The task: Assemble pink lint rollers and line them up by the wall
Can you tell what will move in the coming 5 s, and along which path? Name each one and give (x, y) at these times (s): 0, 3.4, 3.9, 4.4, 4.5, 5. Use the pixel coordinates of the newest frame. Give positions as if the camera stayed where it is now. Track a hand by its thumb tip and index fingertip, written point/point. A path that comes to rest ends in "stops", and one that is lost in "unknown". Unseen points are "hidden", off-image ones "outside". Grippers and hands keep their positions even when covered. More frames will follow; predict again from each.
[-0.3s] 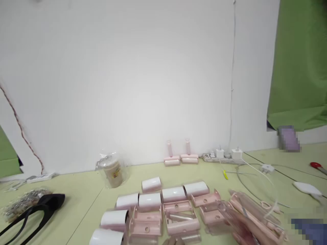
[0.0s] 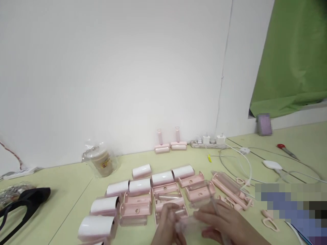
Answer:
pink lint roller frame: (178, 142) (178, 141) (198, 234) (193, 230) (196, 220) outside
white lint roll: (179, 147) (177, 146) outside (195, 241) (193, 230) outside
clear-handled screwdriver: (215, 204) hidden (209, 208) (248, 225) (286, 228) outside
clear plastic roller cover: hidden hidden hidden outside (184, 241) (189, 234)
right hand: (203, 230)/(193, 215) (176, 132)/(177, 129) (196, 201)/(201, 200) (212, 202)/(212, 203) (241, 200)/(236, 196) (251, 236)/(231, 220)

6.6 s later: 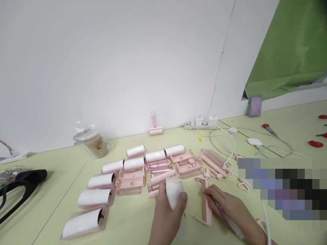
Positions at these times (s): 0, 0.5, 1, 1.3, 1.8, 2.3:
pink lint roller frame: (206, 202) (193, 193) stops
white lint roll: (174, 194) (165, 217) (164, 221) (161, 219) (176, 185) (177, 188)
clear-handled screwdriver: (227, 218) (209, 234) (211, 233) (220, 222) (191, 169) (208, 166)
left hand: (183, 191)/(175, 185) (173, 216)/(168, 200) (173, 222)/(169, 205) (169, 220)/(163, 201) (184, 191)/(181, 172) (184, 199)/(178, 176)
right hand: (210, 195)/(203, 194) (193, 225)/(193, 230) (192, 224)/(193, 229) (195, 203)/(198, 206) (177, 164)/(179, 169) (221, 146)/(211, 153)

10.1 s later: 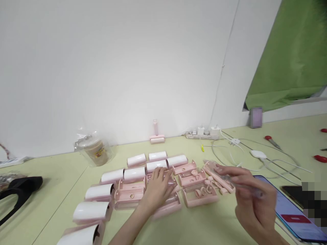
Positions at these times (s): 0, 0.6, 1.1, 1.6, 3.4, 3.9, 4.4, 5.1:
pink lint roller frame: (157, 136) (157, 136) (157, 134) (165, 137) outside (198, 241) (204, 204) (201, 205)
white lint roll: (157, 140) (157, 140) (158, 139) (168, 143) (183, 244) (183, 243) (191, 200) (181, 165)
clear-handled screwdriver: (240, 186) (219, 164) hidden hidden hidden hidden hidden (205, 187)
left hand: (174, 186)/(175, 171) (179, 176)/(177, 157) (155, 138)/(153, 135) (163, 145)/(160, 139) outside/(192, 226) outside/(194, 228) (201, 188)/(193, 179) (183, 154)/(175, 154)
right hand: (238, 188)/(231, 181) (211, 162)/(209, 162) unknown

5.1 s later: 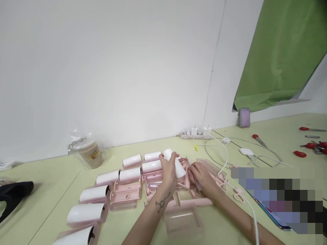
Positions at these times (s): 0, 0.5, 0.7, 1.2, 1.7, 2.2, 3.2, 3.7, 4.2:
white lint roll: (175, 164) (171, 179) (171, 181) (170, 182) (171, 180) (180, 169) (162, 178) (131, 206) (106, 228)
clear-handled screwdriver: (198, 184) (211, 194) (213, 198) (210, 198) (207, 194) (199, 160) (210, 212) hidden hidden
clear plastic roller cover: (183, 222) (183, 222) (183, 222) (183, 222) (183, 222) (183, 222) (183, 222) (183, 222) (159, 225)
left hand: (176, 153)/(169, 154) (177, 181)/(172, 173) (176, 183)/(172, 175) (175, 186)/(172, 177) (176, 186)/(172, 174) (185, 173)/(183, 160) (167, 184)/(167, 171) (139, 205)/(139, 192) (121, 220)/(111, 212)
right hand: (191, 171)/(188, 174) (200, 187)/(198, 197) (201, 192)/(198, 201) (199, 193)/(198, 202) (197, 186)/(197, 196) (189, 153)/(192, 160) (200, 209)/(197, 213) (181, 177)/(186, 181) (181, 215)/(181, 220)

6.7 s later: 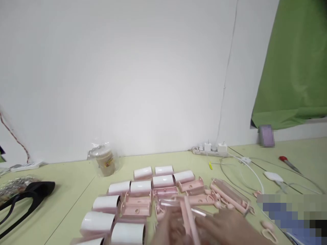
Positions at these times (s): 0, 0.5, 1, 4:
pink lint roller frame: (190, 219) (201, 225) (213, 231) (213, 231)
clear-handled screwdriver: (199, 212) (223, 215) (249, 218) (202, 179)

